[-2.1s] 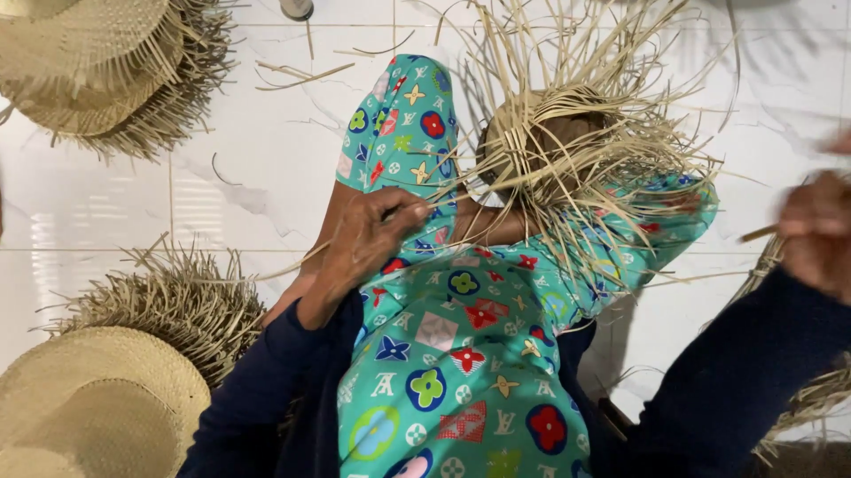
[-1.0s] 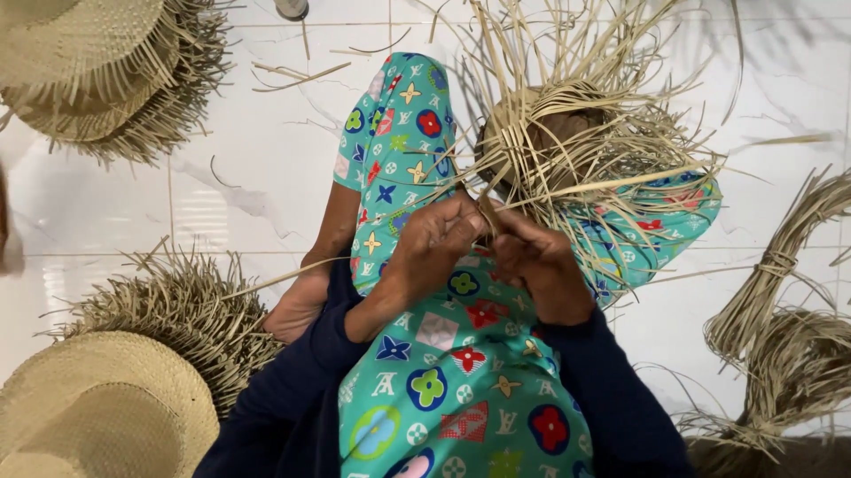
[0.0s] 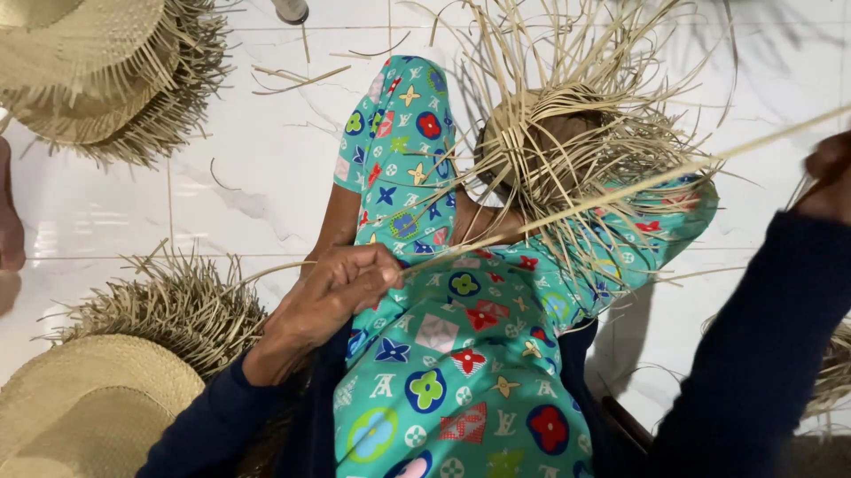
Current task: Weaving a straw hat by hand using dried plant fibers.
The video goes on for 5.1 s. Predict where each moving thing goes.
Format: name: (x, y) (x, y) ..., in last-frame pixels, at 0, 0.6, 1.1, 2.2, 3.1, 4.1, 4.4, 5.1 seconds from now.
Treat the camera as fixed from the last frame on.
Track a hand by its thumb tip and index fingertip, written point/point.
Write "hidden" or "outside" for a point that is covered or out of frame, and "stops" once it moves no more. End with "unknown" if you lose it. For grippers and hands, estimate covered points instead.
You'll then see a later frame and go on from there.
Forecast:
long dried straw strip: (585, 206) (507, 190) (538, 200) (402, 213) (449, 230) (221, 198) (217, 186) (196, 124)
flat bamboo scraper stick: (811, 191) (503, 193) (501, 198) hidden (460, 222) (818, 324) (749, 304) (583, 257)
left hand: (390, 274)/(395, 288) (458, 228)/(469, 232) (466, 222)/(475, 237) (337, 258)/(347, 266) (460, 248)/(461, 263) (200, 223)/(212, 224) (312, 181)/(309, 172) (213, 129)/(206, 120)
right hand: (823, 130)/(831, 110) (511, 224)/(495, 172) (514, 224)/(508, 180) unknown

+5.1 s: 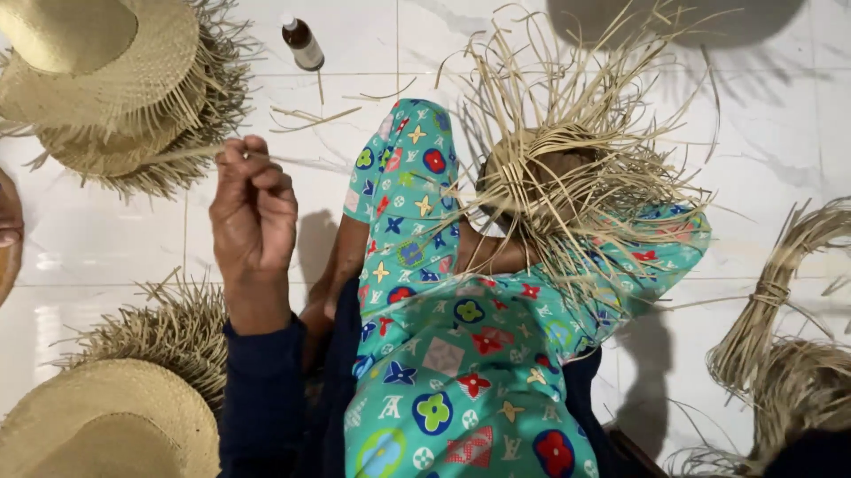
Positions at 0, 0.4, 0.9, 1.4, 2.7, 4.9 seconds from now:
long dried straw strip: (219, 150) (363, 249) (453, 262) (460, 224) (410, 183) (388, 299)
flat bamboo scraper stick: (581, 276) (518, 258) (597, 260) (712, 262) (551, 233) hidden
left hand: (235, 155)/(228, 146) (408, 247)/(422, 265) (392, 238)/(394, 270) (171, 202)/(154, 208) (371, 193)/(365, 180) (43, 283)/(45, 280)

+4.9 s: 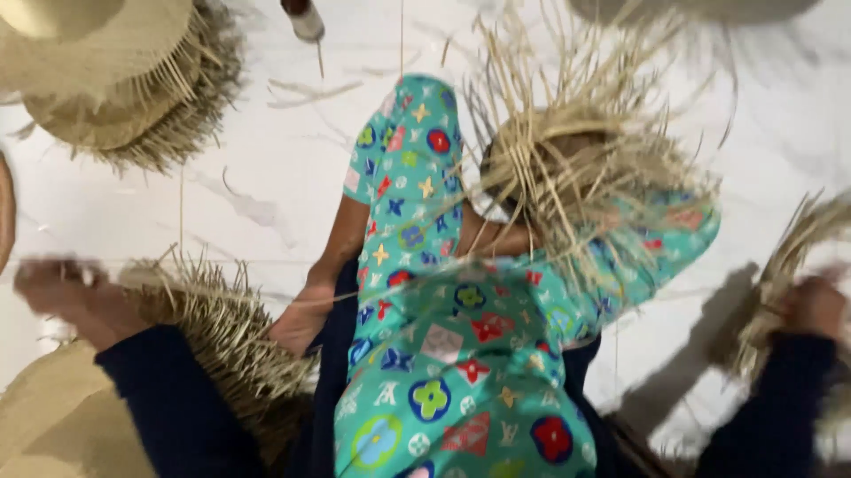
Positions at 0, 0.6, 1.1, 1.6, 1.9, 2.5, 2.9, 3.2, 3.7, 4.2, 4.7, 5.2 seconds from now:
long dried straw strip: (386, 292) (590, 210) (562, 185) (533, 177) (576, 218) (564, 189) (555, 198) (548, 205) (539, 208) (529, 205) (542, 202) (541, 206)
left hand: (34, 268)/(37, 265) (550, 200)/(535, 214) (480, 189)/(470, 200) (289, 147)/(291, 107) (549, 231)/(573, 207) (551, 227)/(559, 220) (544, 208)/(549, 193) (539, 210)/(544, 200) (532, 214)/(535, 204) (515, 194)/(522, 178) (534, 213)/(536, 193) (522, 212)/(524, 199)

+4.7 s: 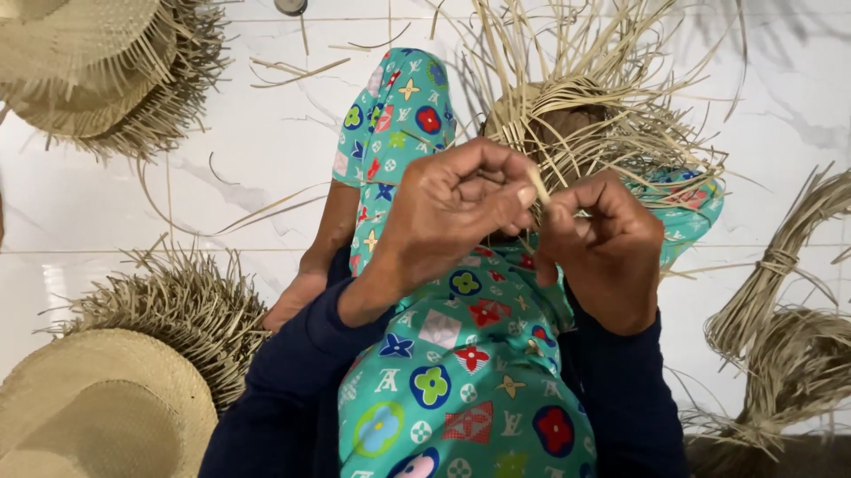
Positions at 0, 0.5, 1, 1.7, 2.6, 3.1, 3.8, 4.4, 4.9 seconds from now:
long dried straw strip: (539, 186) (537, 189) (525, 193) (492, 174) (526, 160) (534, 185) (539, 195) (536, 204) (539, 207)
left hand: (529, 200)/(531, 177) (516, 198)/(518, 184) (503, 198)/(504, 186) (454, 142)/(445, 142) (490, 177)/(493, 175) (503, 201)/(505, 200) (504, 215)/(505, 211) (505, 216)/(509, 217) (508, 218)/(508, 220)
right hand: (551, 216)/(563, 217) (558, 208)/(565, 199) (554, 198)/(551, 190) (542, 193)/(536, 175) (565, 197)/(559, 171) (522, 201)/(518, 195) (514, 213)/(519, 203) (513, 222)/(512, 213) (517, 221)/(518, 216)

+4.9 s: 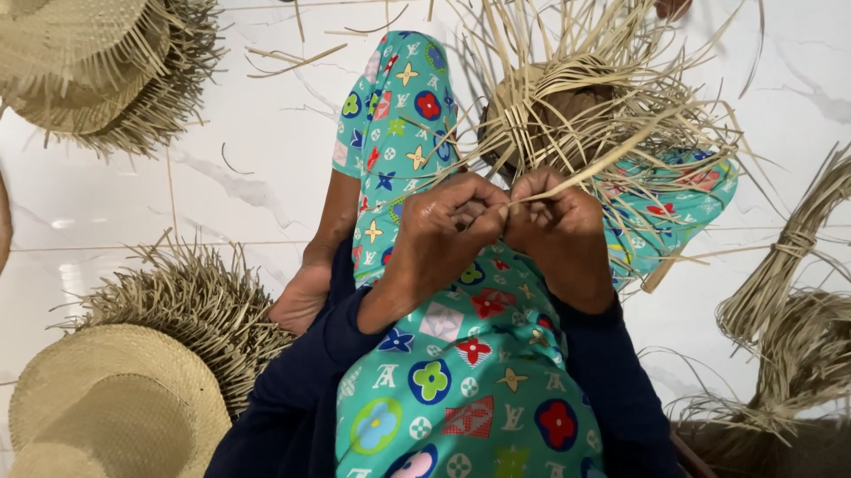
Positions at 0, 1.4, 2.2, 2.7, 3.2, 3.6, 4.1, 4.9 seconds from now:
long dried straw strip: (539, 197) (529, 195) (529, 213) (529, 213) (532, 196) (526, 198) (517, 195) (493, 217)
left hand: (505, 209)/(505, 211) (500, 221)/(502, 221) (497, 225)/(502, 226) (493, 227)/(500, 222) (495, 220)/(504, 207) (486, 209)/(495, 206) (490, 209)/(494, 199) (478, 223)/(478, 221)
right hand: (517, 211)/(517, 206) (504, 213)/(506, 211) (500, 223)/(505, 229) (497, 228)/(499, 224) (520, 201)/(511, 204) (521, 197)/(507, 200) (525, 195)/(509, 186) (520, 238)/(524, 220)

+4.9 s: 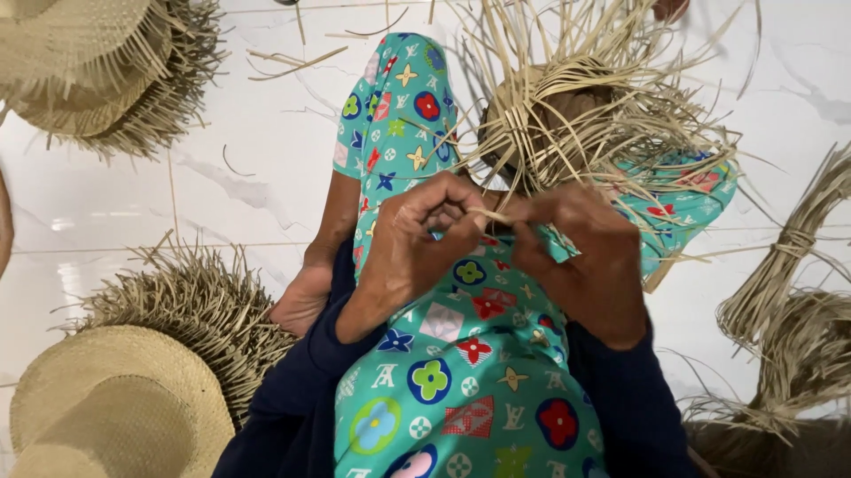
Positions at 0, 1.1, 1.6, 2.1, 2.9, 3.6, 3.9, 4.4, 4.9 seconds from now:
long dried straw strip: (495, 215) (495, 221) (491, 222) (490, 220) (501, 198) (498, 218) (494, 209) (501, 205) (513, 190)
left hand: (480, 221)/(480, 219) (491, 203)/(497, 210) (479, 195)/(491, 207) (478, 194)/(487, 200) (507, 221)/(500, 196) (492, 203)/(494, 200) (491, 205)/(488, 193) (505, 215)/(498, 199) (500, 199)/(500, 205)
right hand: (522, 236)/(526, 218) (498, 199)/(502, 208) (499, 202)/(499, 220) (502, 209)/(502, 219) (515, 189)/(521, 193) (515, 201)/(513, 198) (523, 196)/(505, 190) (510, 203)/(520, 199) (530, 173)/(530, 177)

